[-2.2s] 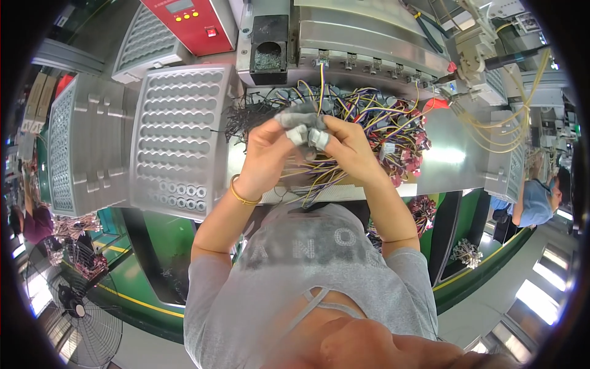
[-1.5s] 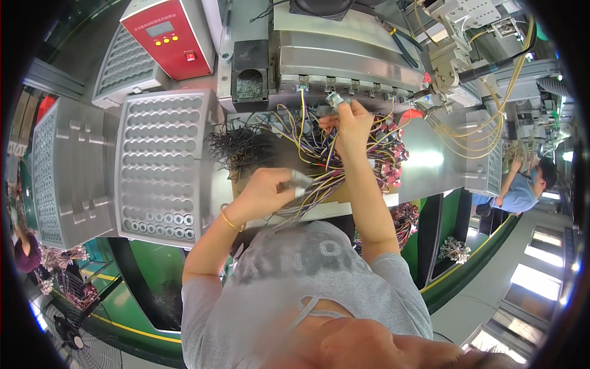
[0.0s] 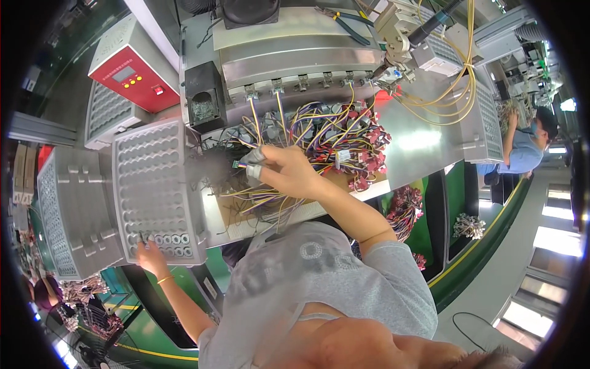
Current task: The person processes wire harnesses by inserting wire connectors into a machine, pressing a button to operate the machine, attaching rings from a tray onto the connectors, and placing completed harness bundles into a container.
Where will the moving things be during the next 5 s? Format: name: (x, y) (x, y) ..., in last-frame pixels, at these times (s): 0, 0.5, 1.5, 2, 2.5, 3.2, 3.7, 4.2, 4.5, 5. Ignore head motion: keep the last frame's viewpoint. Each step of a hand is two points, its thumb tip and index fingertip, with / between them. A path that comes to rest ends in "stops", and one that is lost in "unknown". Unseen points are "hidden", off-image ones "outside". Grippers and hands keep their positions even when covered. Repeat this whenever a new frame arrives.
yellow and purple wire with connector: (240, 165) (248, 169) (281, 142) (317, 98) (305, 89) stops
yellow and purple wire with connector: hidden hidden hidden hidden hidden (210, 200) (215, 184) (228, 183) (241, 177) (258, 177)
small gray ring: (145, 240) (234, 172) (276, 140) (313, 93) (301, 83) hidden hidden hidden hidden hidden
small gray ring: hidden hidden hidden hidden hidden (141, 242) (201, 194) (236, 181) (247, 173) (263, 172)
left hand: (150, 239)/(143, 239) (236, 183)/(229, 161) (272, 160)/(271, 135) (262, 168)/(266, 154) (242, 186)/(250, 176) (152, 235)/(146, 232) (200, 200)/(192, 181) (237, 190)/(229, 167) (243, 177)/(244, 161) (257, 182)/(257, 165)
right hand: (256, 172)/(250, 164) (261, 169)/(259, 165) (290, 135)/(286, 132) (322, 95)/(316, 97) (320, 98)/(320, 99) (247, 187)/(235, 180) (238, 180)/(233, 175) (251, 176)/(254, 174) (261, 176)/(268, 174) (272, 178)/(280, 176)

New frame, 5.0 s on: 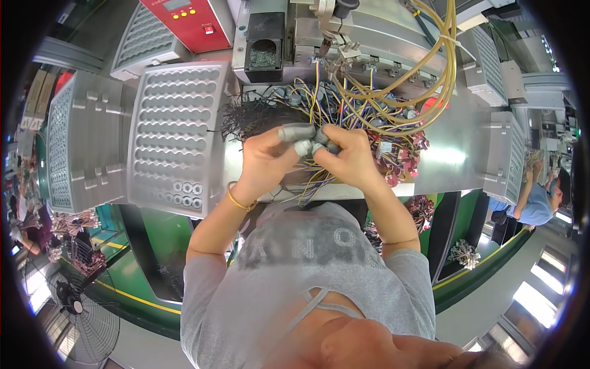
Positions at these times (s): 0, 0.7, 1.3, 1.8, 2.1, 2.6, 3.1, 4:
yellow and purple wire with connector: (315, 141) (400, 91) (400, 79) (399, 78) stops
yellow and purple wire with connector: hidden hidden hidden (260, 153) (276, 140) (281, 139) (293, 143) (430, 106)
small gray ring: (313, 138) (399, 86) (399, 75) hidden hidden hidden hidden hidden
small gray ring: hidden hidden hidden hidden (154, 188) (244, 143) (290, 146) (425, 103)
left hand: (303, 147)/(309, 130) (321, 173)/(328, 163) (307, 175)/(314, 164) (243, 158)/(247, 140) (170, 185)/(162, 181) (244, 155)/(242, 132) (289, 159)/(288, 130) (327, 142)/(331, 118)
right hand: (320, 147)/(329, 148) (402, 90)/(400, 93) (402, 81)/(396, 88) (286, 158)/(281, 144) (302, 147)/(301, 139) (298, 144)/(297, 139) (304, 144)/(308, 142) (429, 105)/(426, 110)

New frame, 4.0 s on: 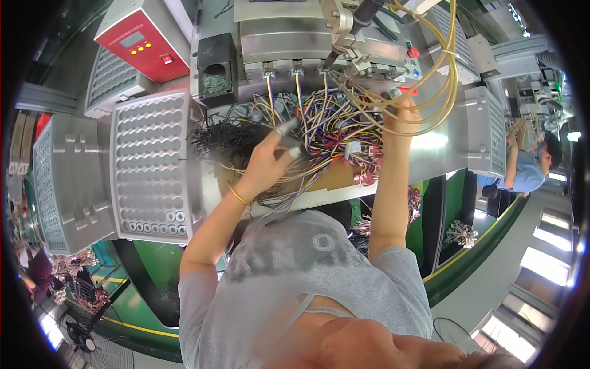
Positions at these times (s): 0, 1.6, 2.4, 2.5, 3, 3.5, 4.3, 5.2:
yellow and purple wire with connector: (391, 98) (375, 76) (365, 73) stops
yellow and purple wire with connector: hidden hidden (252, 186) (254, 171) (255, 163) (268, 167) (405, 113) (404, 90)
small gray ring: (389, 95) (374, 73) hidden hidden hidden hidden hidden hidden
small gray ring: hidden hidden hidden (155, 220) (200, 177) (263, 167) (403, 110) (404, 87)
left hand: (295, 152)/(295, 128) (292, 188)/(304, 180) (159, 206)/(152, 200) (159, 216)/(153, 213) (202, 186)/(197, 168) (264, 177)/(258, 149) (323, 180)/(328, 156) (250, 172)/(262, 157)
right hand: (394, 96)/(391, 102) (378, 76)/(369, 84) (274, 192)/(269, 184) (283, 188)/(280, 180) (272, 162)/(270, 157) (280, 166)/(282, 160) (394, 116)/(393, 108) (406, 91)/(400, 90)

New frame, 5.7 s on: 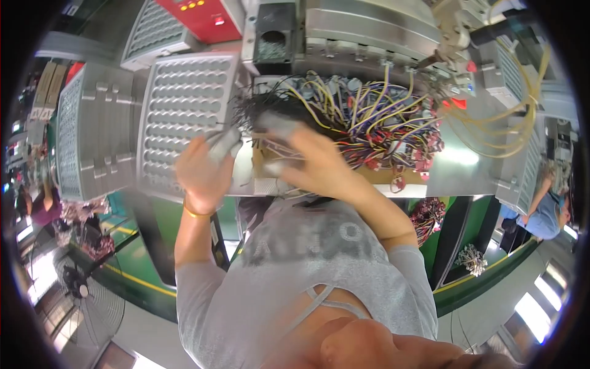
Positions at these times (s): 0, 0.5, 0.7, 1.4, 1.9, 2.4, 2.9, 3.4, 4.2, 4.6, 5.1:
yellow and purple wire with connector: hidden (256, 114) (259, 120) (263, 147) (257, 145) (260, 142) (264, 136) (341, 70) (327, 58) stops
yellow and purple wire with connector: hidden hidden hidden hidden hidden hidden hidden hidden hidden (279, 136) (252, 144)
small gray ring: hidden (190, 183) (195, 182) (248, 148) (245, 146) (253, 144) (259, 134) (337, 64) (329, 52) (329, 52) hidden
left hand: (228, 147)/(231, 133) (196, 184)/(190, 180) (206, 182)/(196, 178) (251, 152)/(257, 147) (252, 150)/(253, 137) (262, 158)/(258, 126) (257, 139)/(262, 121) (305, 158)/(314, 147) (274, 144)/(280, 133) (269, 147)/(267, 125) (192, 148)/(181, 135)
right hand: (281, 161)/(273, 136) (281, 124)/(283, 116) (285, 126)/(284, 114) (283, 144)/(283, 143) (278, 149)/(274, 143) (278, 142)/(279, 140) (275, 141)/(278, 136) (345, 69)/(342, 72) (306, 131)/(299, 112) (298, 138)/(288, 118) (280, 148)/(271, 138)

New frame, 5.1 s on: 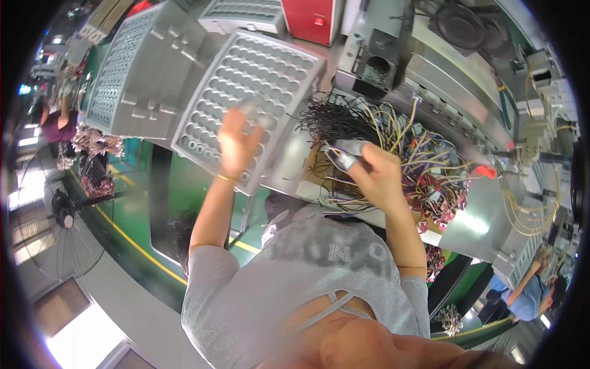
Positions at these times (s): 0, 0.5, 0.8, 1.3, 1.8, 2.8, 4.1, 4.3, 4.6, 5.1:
yellow and purple wire with connector: (326, 147) (345, 132) (349, 145) (354, 154) (367, 157) (434, 116) stops
yellow and purple wire with connector: hidden hidden hidden hidden hidden hidden (339, 147) (345, 149) (347, 156) (373, 154)
small gray ring: hidden (193, 134) (332, 143) (349, 153) (365, 153) (436, 112) hidden hidden hidden hidden
small gray ring: hidden hidden hidden hidden hidden hidden (278, 134) (332, 148) (341, 155) (370, 150)
left hand: (254, 126)/(250, 110) (204, 134)/(199, 126) (327, 154)/(333, 129) (343, 163)/(352, 140) (365, 153)/(373, 137) (309, 144)/(322, 135) (275, 142)/(278, 122) (327, 158)/(331, 134) (338, 166)/(344, 138) (364, 155)/(374, 140)
right hand: (350, 160)/(346, 149) (356, 143)/(354, 137) (359, 149)/(356, 143) (365, 159)/(371, 159) (371, 160)/(367, 149) (437, 115)/(429, 113) (350, 158)/(348, 150) (352, 156)/(353, 150) (354, 160)/(357, 157) (371, 160)/(368, 150)

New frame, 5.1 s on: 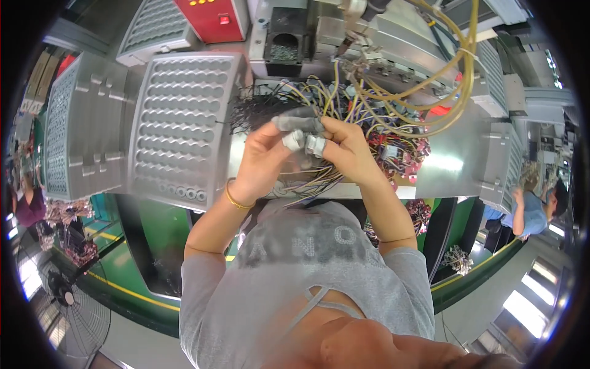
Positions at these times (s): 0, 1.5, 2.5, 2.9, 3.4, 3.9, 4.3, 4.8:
yellow and purple wire with connector: (306, 135) (388, 77) hidden hidden hidden hidden hidden hidden
yellow and purple wire with connector: hidden hidden (274, 163) (283, 148) (290, 154) (298, 153) (312, 143) (392, 122)
small gray ring: hidden hidden (160, 187) (270, 151) (284, 155) (293, 154) (309, 141) (391, 118)
left hand: (299, 138)/(306, 119) (266, 159)/(280, 149) (162, 187)/(151, 181) (267, 161)/(264, 132) (283, 168)/(282, 136) (290, 168)/(290, 137) (307, 146)/(314, 131) (352, 144)/(355, 124)
right hand: (307, 142)/(302, 132) (403, 107)/(405, 103) (302, 168)/(293, 158) (298, 151)/(297, 147) (300, 155)/(303, 151) (311, 156)/(319, 153) (318, 155)/(318, 146) (393, 123)/(391, 116)

